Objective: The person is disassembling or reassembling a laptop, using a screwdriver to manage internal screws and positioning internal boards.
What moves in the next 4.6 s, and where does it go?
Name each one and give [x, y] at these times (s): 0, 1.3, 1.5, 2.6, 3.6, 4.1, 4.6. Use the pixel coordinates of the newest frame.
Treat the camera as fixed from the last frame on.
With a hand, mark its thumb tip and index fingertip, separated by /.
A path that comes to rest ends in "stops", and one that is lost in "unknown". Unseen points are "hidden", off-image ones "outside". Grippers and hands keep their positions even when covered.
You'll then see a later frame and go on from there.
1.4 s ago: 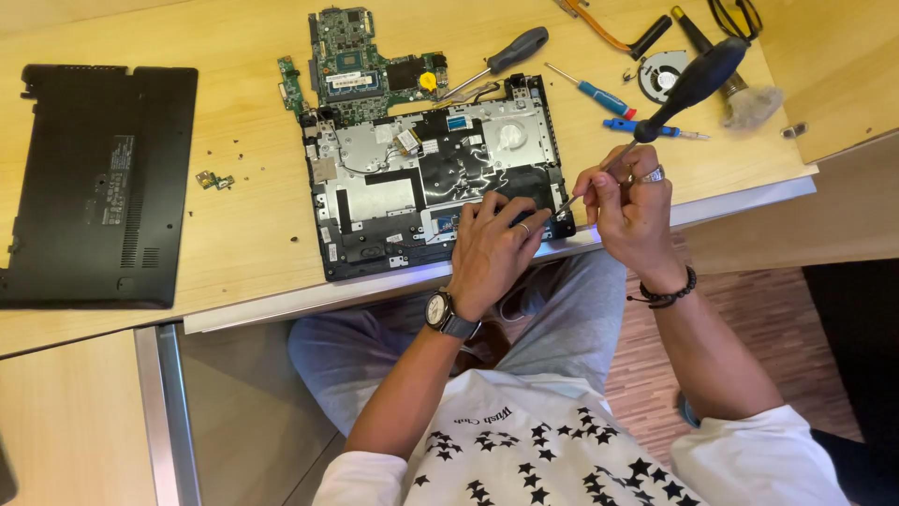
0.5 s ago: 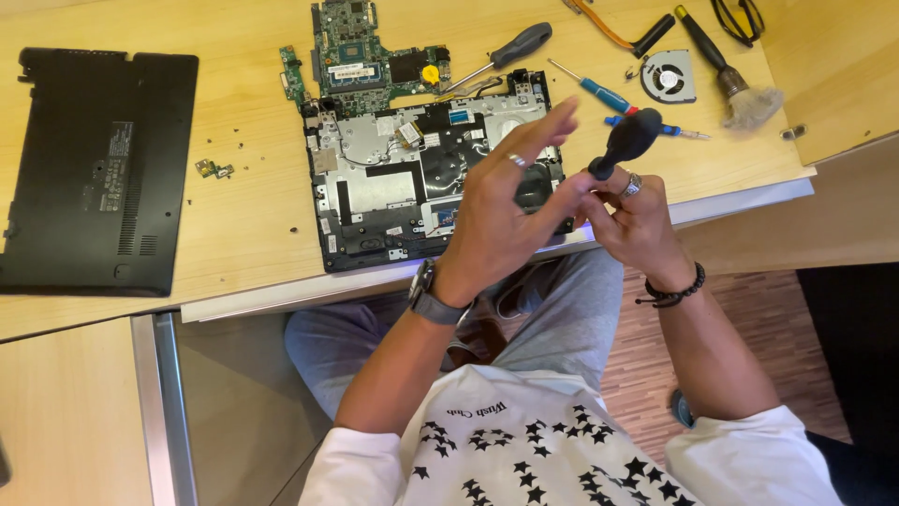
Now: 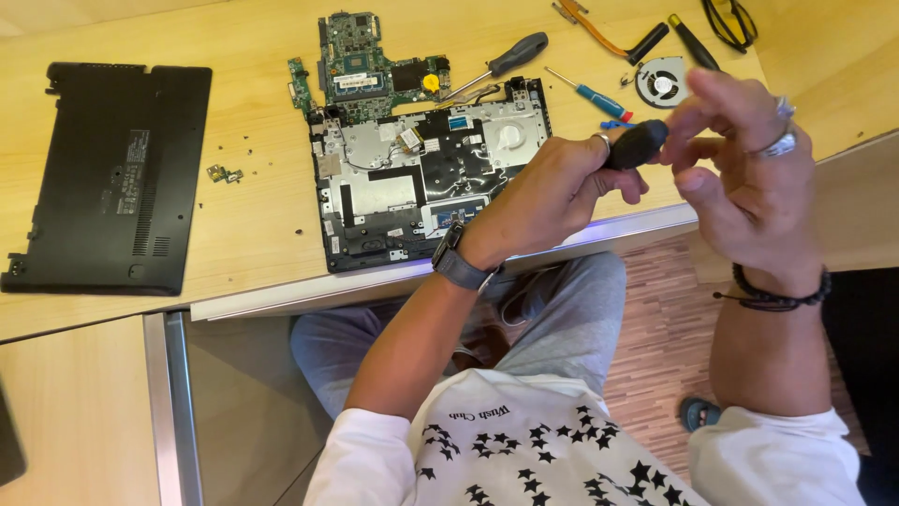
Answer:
large black-handled screwdriver: [628, 150] [604, 153] [614, 154] [600, 183] [603, 171] [618, 163] [605, 177]
left hand: [590, 175]/[613, 191] [567, 180]/[606, 166] [602, 186]/[616, 140] [529, 226]/[530, 206] [528, 226]/[529, 208] [536, 227]/[536, 203] [538, 226]/[538, 205]
right hand: [682, 172]/[696, 77] [619, 139]/[607, 110] [600, 163]/[624, 115] [617, 197]/[617, 155] [605, 178]/[640, 136] [595, 154]/[668, 112] [642, 169]/[605, 158]

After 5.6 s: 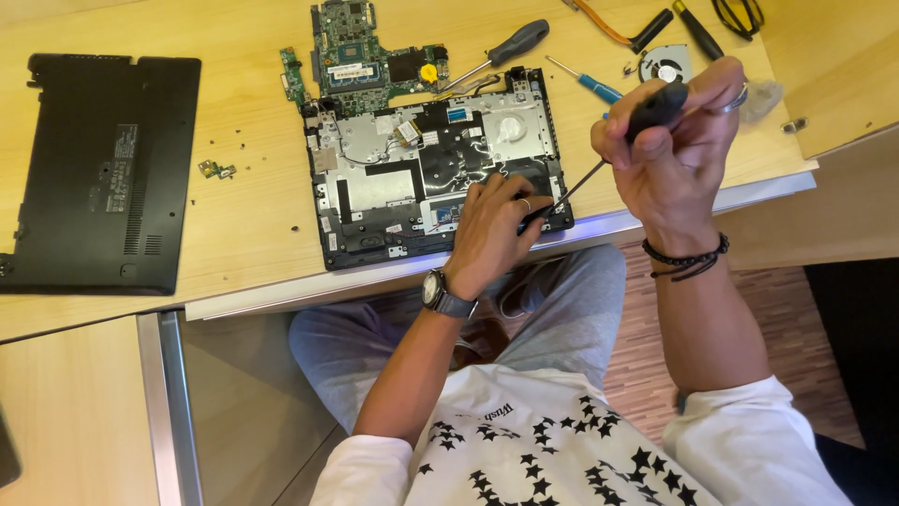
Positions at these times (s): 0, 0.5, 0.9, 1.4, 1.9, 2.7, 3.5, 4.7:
large black-handled screwdriver: [635, 129] [616, 164] [626, 158] [635, 151] [649, 151] [676, 152] [452, 159] [541, 191]
left hand: [540, 220]/[547, 200] [562, 208]/[556, 138] [659, 136]/[719, 125] [702, 147]/[732, 108] [703, 153]/[732, 122] [694, 148]/[722, 162] [319, 242]/[301, 209] [287, 225]/[282, 198]
right hand: [653, 136]/[685, 115] [630, 166]/[606, 128] [629, 171]/[627, 192] [605, 168]/[596, 183] [595, 171]/[583, 179] [595, 170]/[575, 168] [483, 183]/[463, 177] [533, 244]/[558, 207]

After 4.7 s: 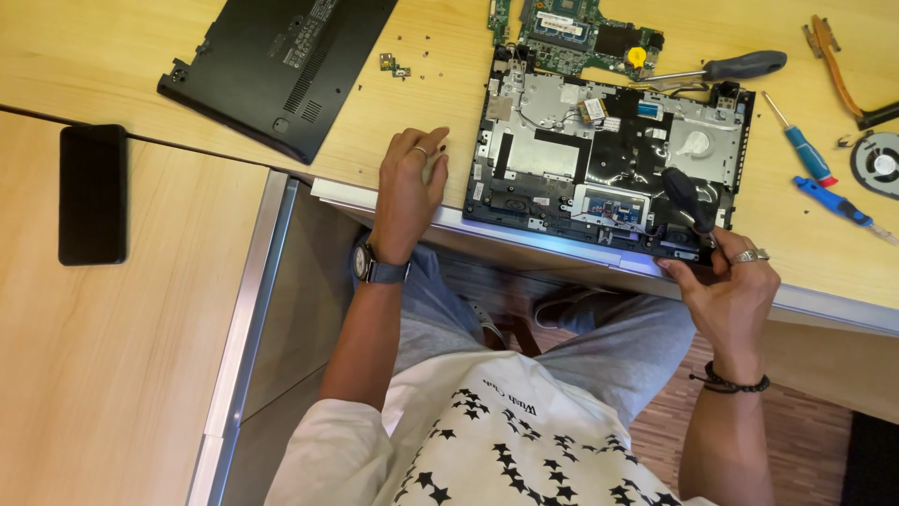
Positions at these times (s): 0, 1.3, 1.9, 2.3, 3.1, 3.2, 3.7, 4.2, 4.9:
large black-handled screwdriver: [695, 214] [597, 200] [505, 179] [508, 174] [520, 149] [518, 149] [616, 87] [627, 100] [652, 102]
left hand: [439, 155]/[445, 127] [483, 201]/[494, 192] [485, 194]/[487, 195] [484, 194]/[492, 198] [481, 185]/[489, 186] [479, 183]/[487, 182] [487, 197]/[496, 197] [482, 200]/[486, 198] [489, 203]/[494, 206]
right hand: [661, 262]/[706, 235] [588, 243]/[608, 221] [526, 211]/[520, 200] [526, 212]/[522, 199] [527, 210]/[532, 179] [526, 203]/[532, 172] [584, 138]/[582, 93] [596, 144]/[595, 104] [613, 148]/[618, 108]

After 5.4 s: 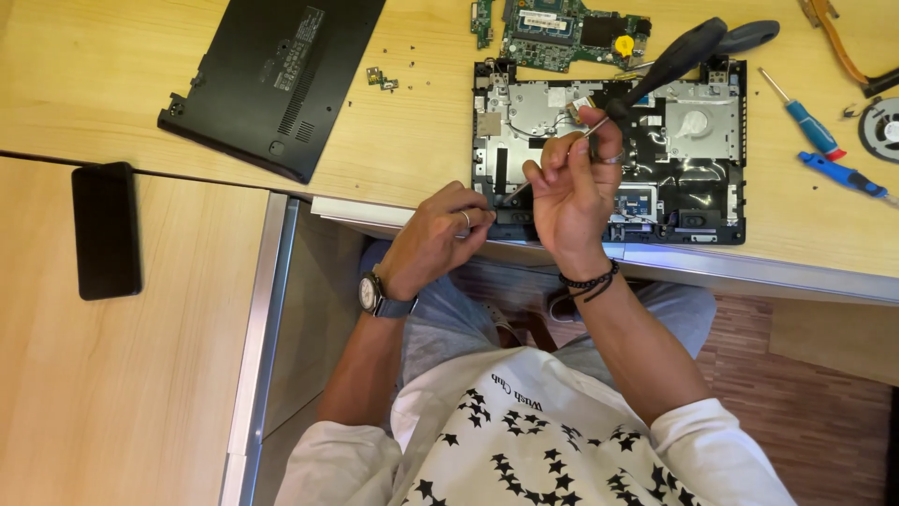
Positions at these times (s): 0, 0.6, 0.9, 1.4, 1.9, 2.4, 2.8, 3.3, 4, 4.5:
large black-handled screwdriver: [628, 101] [630, 89] [625, 91] [580, 102] [544, 126] [501, 148] [517, 107] [499, 116] [495, 133] [480, 125]
left hand: [489, 223]/[488, 228] [492, 222]/[490, 224] [488, 227]/[493, 219] [490, 226]/[494, 218] [488, 241]/[490, 216] [465, 188]/[452, 122] [502, 137]/[516, 65] [524, 126]/[518, 55] [543, 137]/[525, 96] [519, 128]/[495, 93]
right hand: [580, 140]/[583, 112] [588, 131]/[591, 104] [576, 137]/[580, 103] [545, 150]/[537, 117] [519, 167]/[504, 144] [486, 189]/[491, 173] [495, 178]/[480, 170] [495, 177]/[560, 182] [482, 179]/[554, 182] [489, 182]/[480, 188]

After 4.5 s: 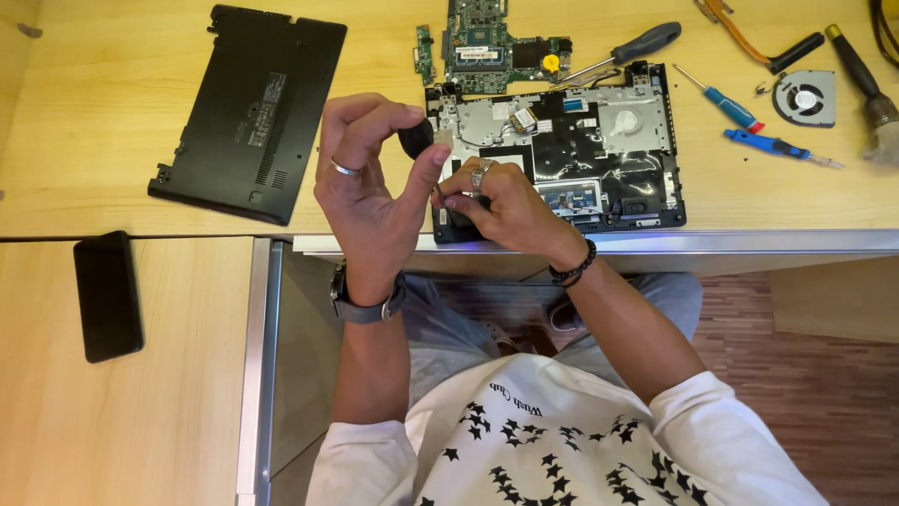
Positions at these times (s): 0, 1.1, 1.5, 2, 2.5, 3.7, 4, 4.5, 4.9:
large black-handled screwdriver: [420, 146] [440, 174] [440, 163] [422, 160] [417, 169] [433, 139] [401, 170] [439, 148] [437, 195]
open laptop chassis: [553, 160] [553, 160] [553, 160] [553, 160] [540, 172] [537, 186] stops
left hand: [441, 141]/[414, 115] [424, 176]/[443, 132] [587, 282]/[584, 256] [591, 241]/[571, 203] [576, 252]/[572, 215] [446, 228]/[445, 226] [443, 230]/[443, 224] stops
right hand: [446, 197]/[438, 203] [415, 165]/[401, 145] [422, 125]/[416, 147] [402, 189]/[475, 186] [395, 185]/[401, 155] [383, 146]/[417, 127] [391, 179]/[366, 175] [380, 164]/[426, 118] [469, 182]/[452, 163]

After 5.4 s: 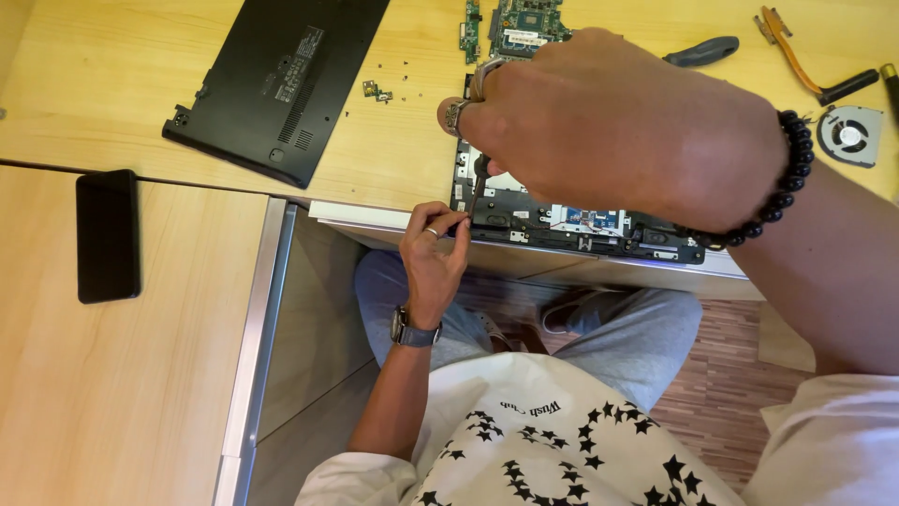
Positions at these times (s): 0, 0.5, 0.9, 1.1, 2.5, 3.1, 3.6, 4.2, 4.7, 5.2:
large black-handled screwdriver: [482, 167] [482, 180] hidden hidden [833, 218] outside outside [855, 176] [578, 198] [570, 197]
blue pry tool: [822, 177] [822, 177] [822, 177] [822, 177] [822, 177] outside outside outside stops
small teal screwdriver with red cap: [781, 127] [781, 127] [781, 127] [781, 127] [781, 127] [808, 114] [771, 134] stops
left hand: [464, 218]/[466, 214] [458, 220]/[464, 213] [458, 220]/[464, 212] [457, 220]/[465, 212] [380, 164]/[386, 156] [384, 198]/[386, 191] [375, 172]/[378, 165] [341, 199]/[351, 186] [542, 247]/[551, 233] [534, 230]/[541, 222]
right hand: [507, 144]/[515, 145] [482, 153]/[505, 146] [496, 154]/[517, 165] [508, 150]/[520, 160] [793, 206]/[812, 198] [889, 157]/outside [895, 164]/[895, 161] [836, 163]/[838, 167] [568, 214]/[565, 209] [555, 215]/[570, 218]

